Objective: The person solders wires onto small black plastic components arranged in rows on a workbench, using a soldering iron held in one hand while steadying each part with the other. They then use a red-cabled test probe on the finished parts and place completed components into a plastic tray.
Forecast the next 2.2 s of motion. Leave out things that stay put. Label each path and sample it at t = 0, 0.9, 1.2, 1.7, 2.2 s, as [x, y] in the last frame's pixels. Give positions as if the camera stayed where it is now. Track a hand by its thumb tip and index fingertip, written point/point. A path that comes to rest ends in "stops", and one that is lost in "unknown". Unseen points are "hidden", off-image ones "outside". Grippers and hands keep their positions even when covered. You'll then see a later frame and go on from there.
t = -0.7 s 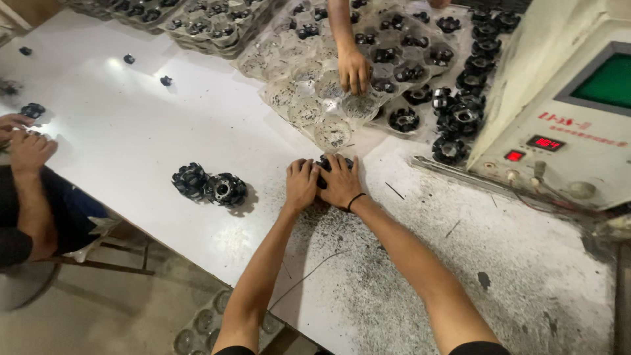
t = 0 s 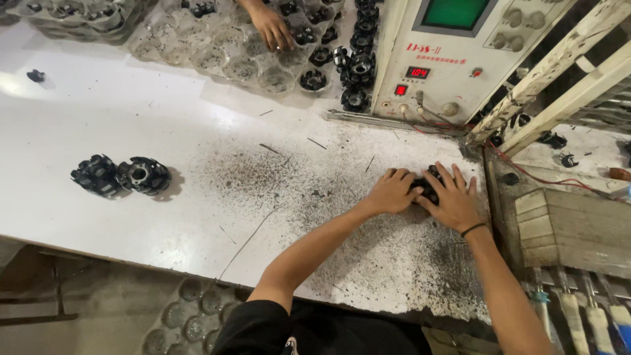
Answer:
small black plastic component: hidden [358, 174] [361, 177] [360, 181] [368, 185]
small black plastic component: hidden [384, 198] [362, 198] [363, 188] [369, 191]
left hand: [427, 188]/[422, 171] [359, 175]/[371, 163] [365, 180]/[372, 173] [360, 200]/[379, 174] [372, 199]/[387, 174]
right hand: [408, 195]/[416, 165] [394, 203]/[387, 190] [362, 197]/[365, 200] [409, 201]/[420, 188] [391, 208]/[397, 194]

